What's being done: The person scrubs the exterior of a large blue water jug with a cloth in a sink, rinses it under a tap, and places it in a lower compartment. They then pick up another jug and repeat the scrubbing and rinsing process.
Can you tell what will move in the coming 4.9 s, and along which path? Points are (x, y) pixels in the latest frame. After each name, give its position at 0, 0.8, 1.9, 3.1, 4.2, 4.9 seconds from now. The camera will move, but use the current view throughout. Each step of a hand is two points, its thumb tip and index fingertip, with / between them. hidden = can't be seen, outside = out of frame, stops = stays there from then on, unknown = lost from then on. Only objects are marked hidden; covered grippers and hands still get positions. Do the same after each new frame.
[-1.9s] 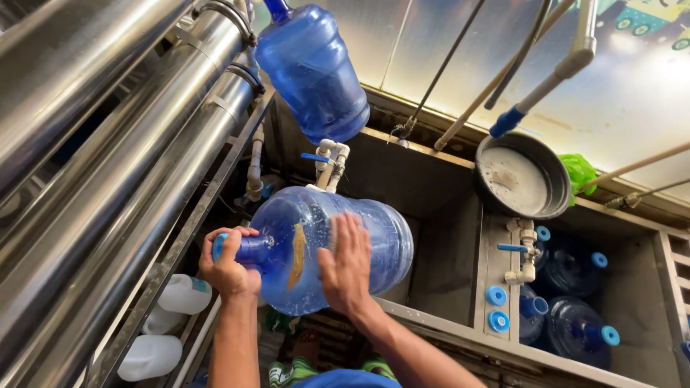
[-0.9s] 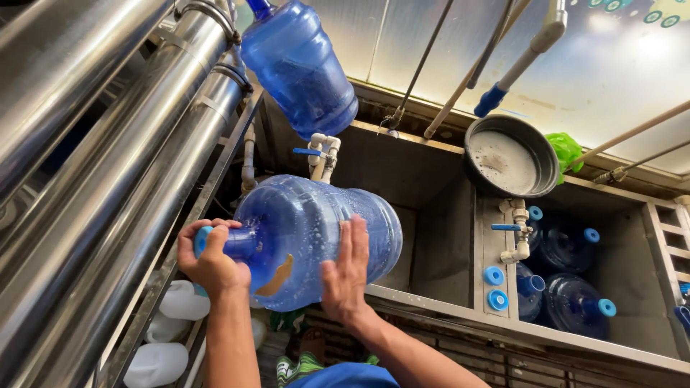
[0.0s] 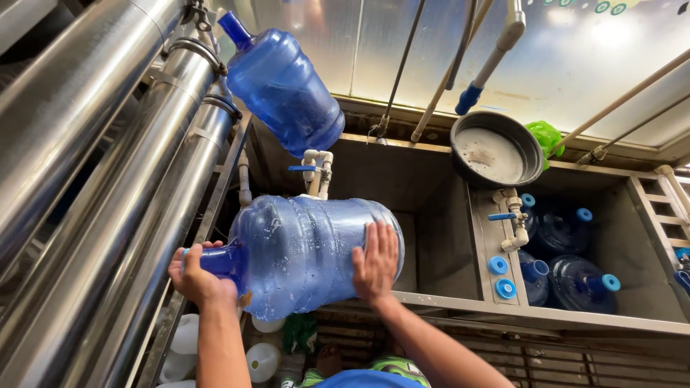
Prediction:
large blue water jug with cap and torn tan label: (308, 252) (310, 249) (325, 241) (328, 245) (324, 246) (313, 248)
small whitish scrubbing cloth: hidden hidden hidden hidden (342, 224) (370, 222)
left hand: (198, 247)/(183, 251) (215, 241)/(204, 242) (240, 226)/(222, 231) (244, 243)/(219, 249) (244, 255)/(220, 253) (220, 258)/(189, 262)
right hand: (353, 247)/(369, 222) (371, 216)/(379, 202) (382, 231)/(391, 212) (361, 244)/(363, 216) (324, 256)/(331, 214) (360, 241)/(368, 213)

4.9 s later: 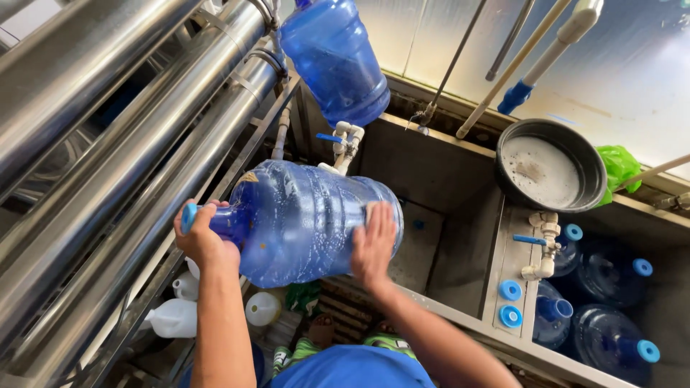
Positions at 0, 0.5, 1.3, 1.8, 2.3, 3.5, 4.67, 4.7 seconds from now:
large blue water jug with cap and torn tan label: (308, 222) (327, 234) (317, 221) (316, 223) (317, 217) (312, 210) stops
small whitish scrubbing cloth: (373, 212) (366, 211) (355, 209) (387, 196) (305, 224) hidden hidden hidden
left hand: (215, 207)/(190, 202) (288, 225)/(265, 214) (229, 198)/(204, 199) (231, 220)/(204, 202) (232, 212)/(214, 206) (212, 213)/(201, 190) (212, 178)/(210, 181) (211, 178)/(211, 181)
right hand: (356, 228)/(374, 203) (298, 203)/(278, 191) (333, 215)/(360, 205) (389, 198)/(390, 183) (307, 214)/(295, 184) (380, 172)/(386, 188) (292, 176)/(302, 161) (279, 178)/(289, 155)

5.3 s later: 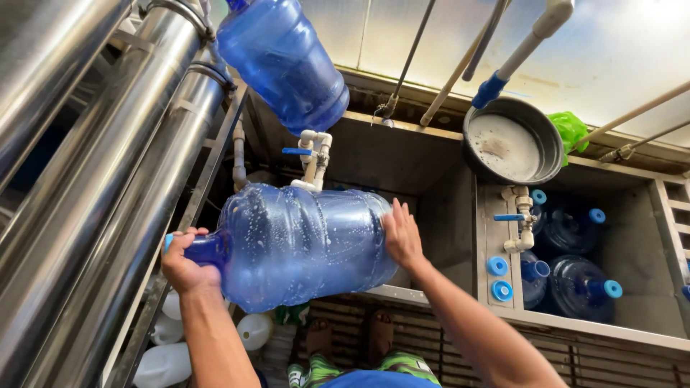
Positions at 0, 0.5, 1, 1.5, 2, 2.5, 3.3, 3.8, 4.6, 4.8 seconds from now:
large blue water jug with cap and torn tan label: (300, 244) (309, 243) (300, 234) (319, 233) (326, 234) (327, 242) (329, 254) (311, 255) (314, 249) (311, 247)
small whitish scrubbing cloth: hidden hidden (378, 237) hidden hidden hidden (323, 203) (348, 222) (378, 245) (384, 250)
left hand: (193, 236)/(183, 240) (212, 216)/(197, 213) (195, 205)/(176, 201) (284, 198)/(254, 176) (263, 197)/(231, 190) (254, 221)/(234, 219) (303, 241)/(285, 232) (205, 243)/(182, 248) (202, 230)/(182, 235) (197, 236)/(190, 234)
right hand: (383, 215)/(392, 201) (285, 194)/(290, 168) (374, 238)/(388, 219) (322, 178)/(328, 149) (374, 267)/(391, 239) (374, 192)/(375, 198) (314, 248)/(299, 219) (391, 235)/(404, 217) (330, 287)/(342, 259) (382, 259)/(385, 237)

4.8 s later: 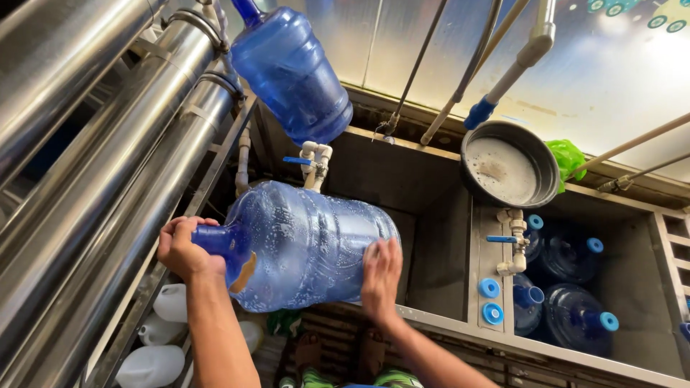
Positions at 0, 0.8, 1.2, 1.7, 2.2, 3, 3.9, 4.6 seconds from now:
large blue water jug with cap and torn tan label: (304, 245) (313, 242) (309, 243) (319, 247) (324, 249) (330, 263) (296, 281) (301, 268)
small whitish scrubbing cloth: (375, 253) (321, 264) hidden hidden hidden (330, 196) hidden hidden
left hand: (196, 225)/(189, 224) (204, 209)/(186, 212) (207, 216)/(202, 210) (263, 221)/(255, 208) (244, 230)/(231, 220) (321, 236)/(314, 227) (233, 291)/(228, 282) (210, 266)/(197, 260)
right hand: (373, 263)/(377, 241) (300, 310)/(299, 274) (378, 236)/(386, 226) (306, 174)/(305, 186) (374, 277)/(395, 256) (325, 206)/(329, 200) (342, 201)/(336, 195) (257, 276)/(255, 238)

